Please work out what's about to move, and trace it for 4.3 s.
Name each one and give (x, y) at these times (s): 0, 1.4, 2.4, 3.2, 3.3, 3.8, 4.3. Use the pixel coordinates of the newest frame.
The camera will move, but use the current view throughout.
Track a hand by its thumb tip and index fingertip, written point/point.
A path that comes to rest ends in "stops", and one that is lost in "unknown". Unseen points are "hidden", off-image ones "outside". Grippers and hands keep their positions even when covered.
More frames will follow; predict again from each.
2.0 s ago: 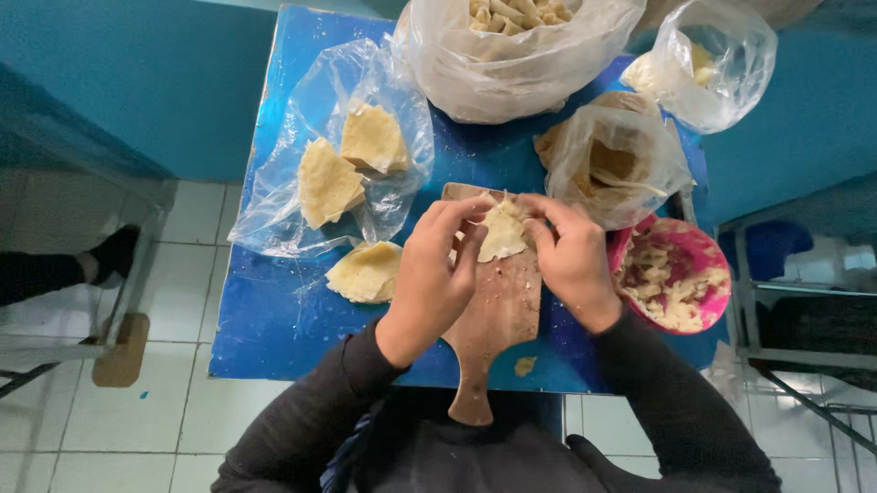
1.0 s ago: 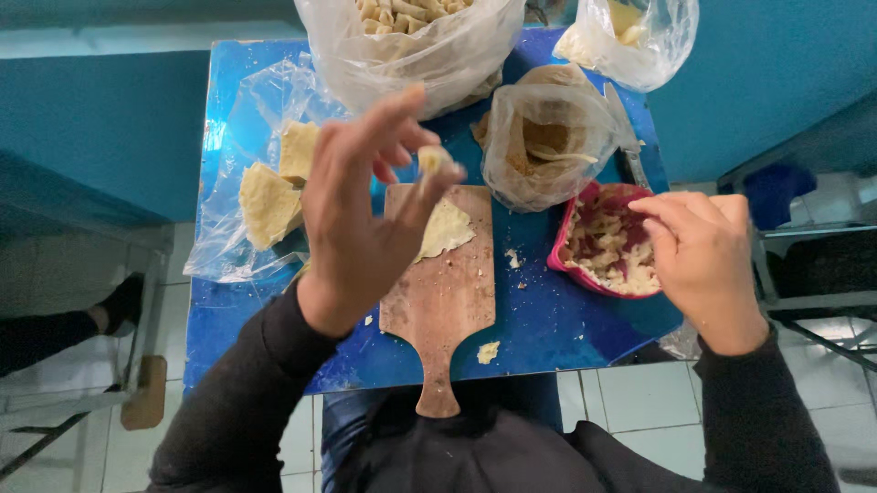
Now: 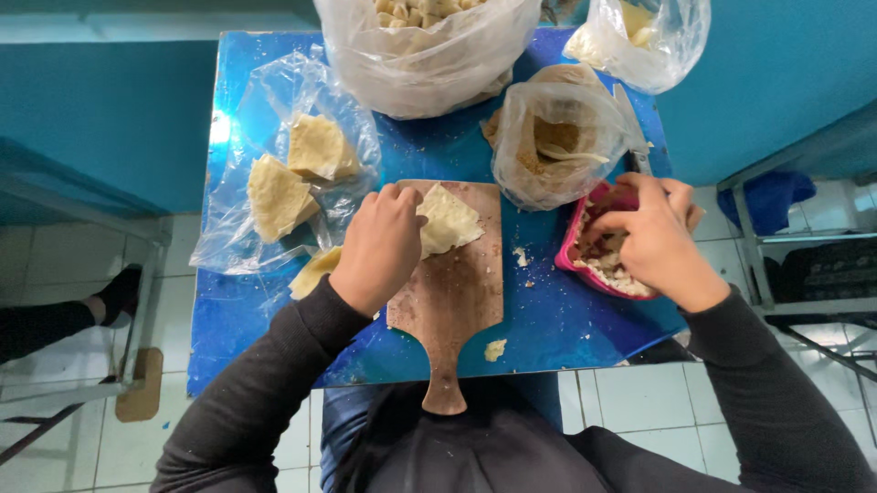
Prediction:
white plastic spoon: (569, 155) (576, 157) (590, 148) (476, 214) (518, 187) (559, 166) (559, 166)
left hand: (422, 219)/(419, 204) (428, 239)/(418, 230) (433, 239)/(425, 218) (424, 239)/(420, 232) (426, 235)/(423, 229) (446, 227)/(444, 208) (442, 233)/(448, 208)
right hand: (627, 240)/(595, 235) (586, 166)/(610, 149) (635, 137)/(626, 141) (529, 236)/(513, 219) (559, 205)/(553, 195) (490, 222)/(492, 214) (481, 225)/(487, 220)

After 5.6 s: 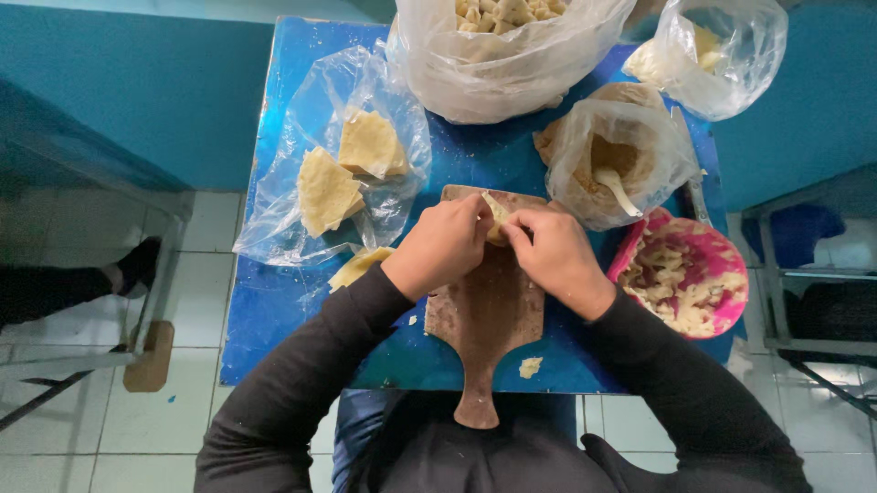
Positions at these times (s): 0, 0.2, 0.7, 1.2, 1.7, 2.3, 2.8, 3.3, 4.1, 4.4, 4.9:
pale yellow pastry wrapper: (496, 218) (495, 219) (493, 216) (488, 209) (492, 211) (491, 208) (492, 211) (487, 208) (479, 213) (478, 204) (523, 302)
left hand: (481, 225)/(481, 219) (466, 241)/(484, 218) (480, 233)/(480, 219) (474, 237)/(483, 228) (478, 233)/(480, 225) (476, 230)/(482, 225) (472, 239)/(481, 227) (467, 239)/(479, 229) (454, 208)/(473, 181) (473, 205)/(474, 164) (530, 311)/(523, 254)
right hand: (507, 225)/(509, 227) (508, 227)/(509, 225) (506, 223)/(509, 225) (507, 228)/(500, 220) (501, 224)/(503, 219) (504, 221)/(502, 217) (506, 235)/(500, 228) (502, 227)/(497, 219) (509, 226)/(492, 215) (522, 218)/(523, 207) (696, 259)/(676, 242)

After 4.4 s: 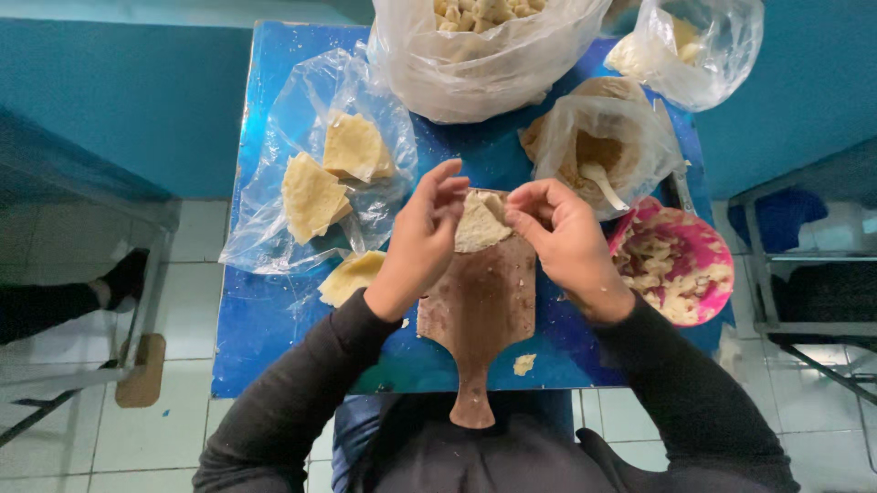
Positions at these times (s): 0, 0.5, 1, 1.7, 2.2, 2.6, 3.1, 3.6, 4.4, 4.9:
pale yellow pastry wrapper: (466, 203) (515, 299) (531, 308) (538, 308) (546, 315) (549, 318) (545, 312) (543, 312) (502, 294) (505, 303)
left hand: (461, 205)/(460, 163) (521, 308)/(513, 252) (528, 312)/(513, 255) (535, 320)/(531, 264) (541, 324)/(547, 290) (542, 325)/(548, 293) (544, 326)/(551, 298) (541, 324)/(538, 291) (491, 328)/(503, 304) (485, 322)/(499, 298)
right hand: (510, 215)/(511, 204) (683, 249)/(662, 233) (665, 245)/(660, 245) (652, 304)/(606, 286) (618, 327)/(551, 311) (613, 328)/(557, 317) (613, 316)/(546, 311) (558, 338)/(563, 300) (519, 312)/(523, 267) (547, 314)/(502, 290)

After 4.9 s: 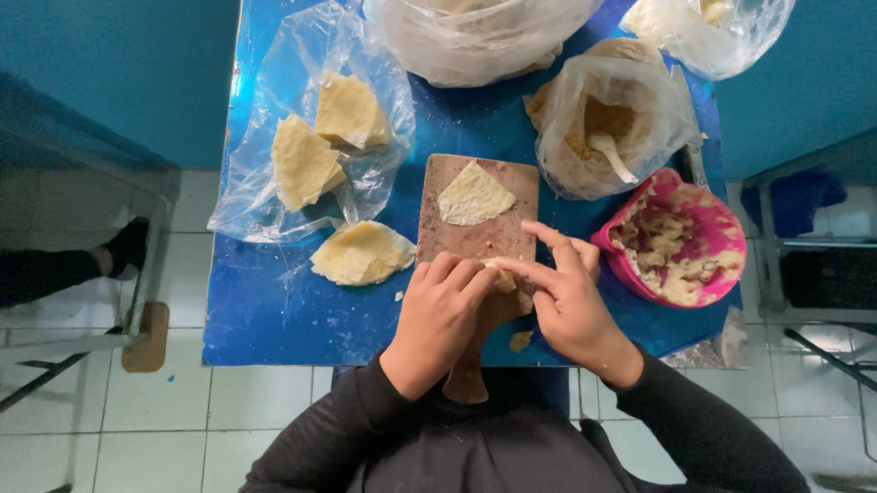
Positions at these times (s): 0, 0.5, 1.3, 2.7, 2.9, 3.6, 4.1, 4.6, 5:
pale yellow pastry wrapper: (502, 278) (501, 274) (501, 281) (501, 270) (497, 269) (500, 257) (503, 247) (511, 258) (531, 292)
left hand: (480, 297)/(495, 273) (475, 300)/(491, 279) (477, 292)/(492, 271) (474, 273)/(483, 265) (476, 270)/(484, 264) (491, 262)/(493, 262) (476, 254)/(485, 246) (513, 276)/(519, 264) (529, 307)/(532, 291)
right hand: (544, 291)/(499, 264) (556, 292)/(510, 271) (537, 292)/(515, 274) (514, 275)/(508, 263) (516, 280)/(506, 265) (513, 276)/(509, 260) (515, 258)/(513, 245) (537, 284)/(533, 265) (726, 233)/(692, 210)

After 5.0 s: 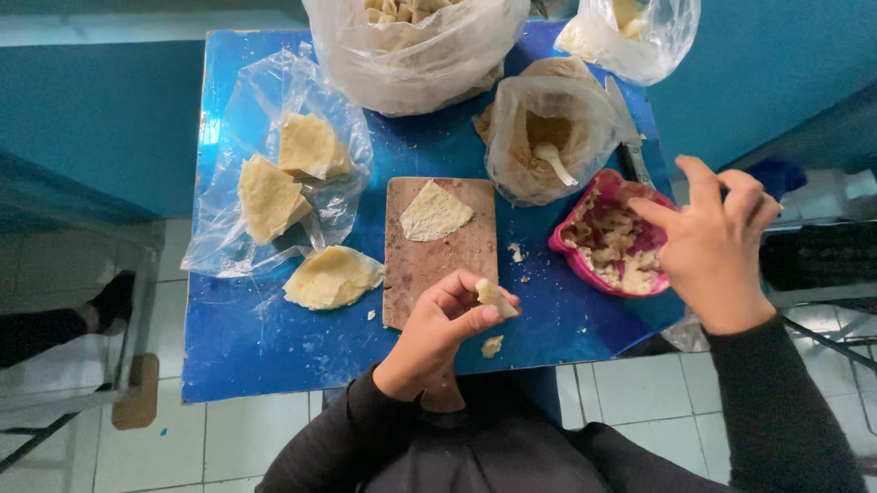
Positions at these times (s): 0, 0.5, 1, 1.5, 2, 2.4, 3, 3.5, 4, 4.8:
pale yellow pastry wrapper: (495, 297) (506, 296) (507, 293) (509, 298) (518, 316) (519, 315) (514, 305) (459, 103) hidden hidden
pale yellow pastry wrapper: (434, 214) (434, 214) (434, 214) (434, 214) (434, 214) (434, 214) (434, 214) (434, 214) (434, 214) (468, 197)
white plastic spoon: (555, 162) (555, 162) (555, 162) (555, 162) (555, 162) (555, 162) (555, 162) (555, 162) (555, 162) (554, 136)
left hand: (494, 312)/(496, 297) (493, 298)/(516, 292) (493, 292)/(521, 288) (494, 299)/(519, 295) (501, 313)/(530, 315) (500, 313)/(530, 314) (498, 306)/(523, 298) (441, 131)/(439, 112) (408, 154)/(401, 152) (458, 212)/(457, 184)
right hand: (670, 223)/(637, 205) (656, 217)/(639, 214) (650, 260)/(597, 242) (587, 303)/(519, 299) (580, 295)/(542, 299) (580, 297)/(542, 294) (589, 291)/(527, 296) (593, 262)/(560, 241) (549, 252)/(535, 223) (574, 127)/(570, 122)

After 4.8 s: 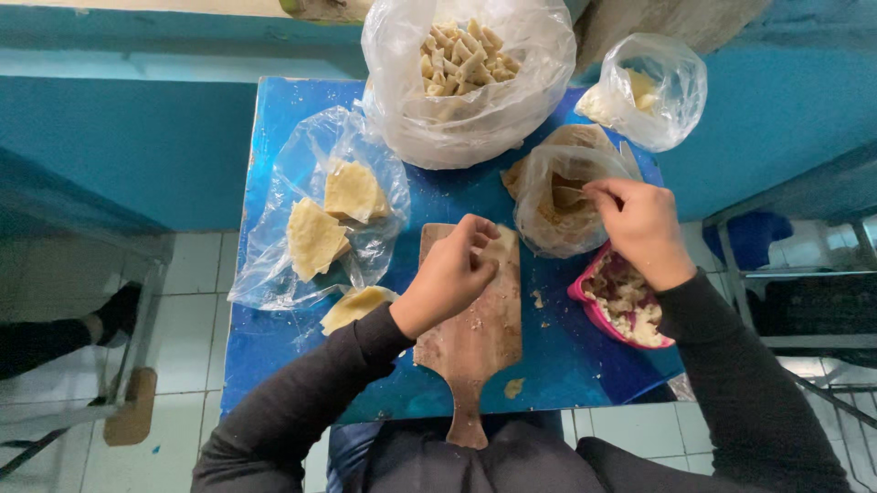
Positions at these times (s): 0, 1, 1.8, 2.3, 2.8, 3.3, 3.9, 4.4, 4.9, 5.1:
pale yellow pastry wrapper: (496, 248) (474, 292) (475, 296) (474, 293) (472, 297) (469, 285) (470, 281) stops
white plastic spoon: (575, 196) (499, 280) (569, 215) stops
left hand: (485, 260)/(485, 234) (444, 303)/(450, 250) (455, 302)/(455, 257) (463, 291)/(460, 250) (463, 305)/(470, 270) (460, 319)/(469, 300) (463, 307)/(466, 298) (454, 312)/(463, 298) (452, 295)/(463, 288) (453, 305)/(461, 293)
right hand: (594, 190)/(590, 183) (539, 288)/(532, 277) (584, 237)/(578, 214) (496, 305)/(502, 298) (490, 302)/(492, 290) (503, 320)/(482, 301) (484, 297)/(485, 292) (486, 304)/(475, 289) (479, 286)/(478, 280) (481, 295)/(476, 289)

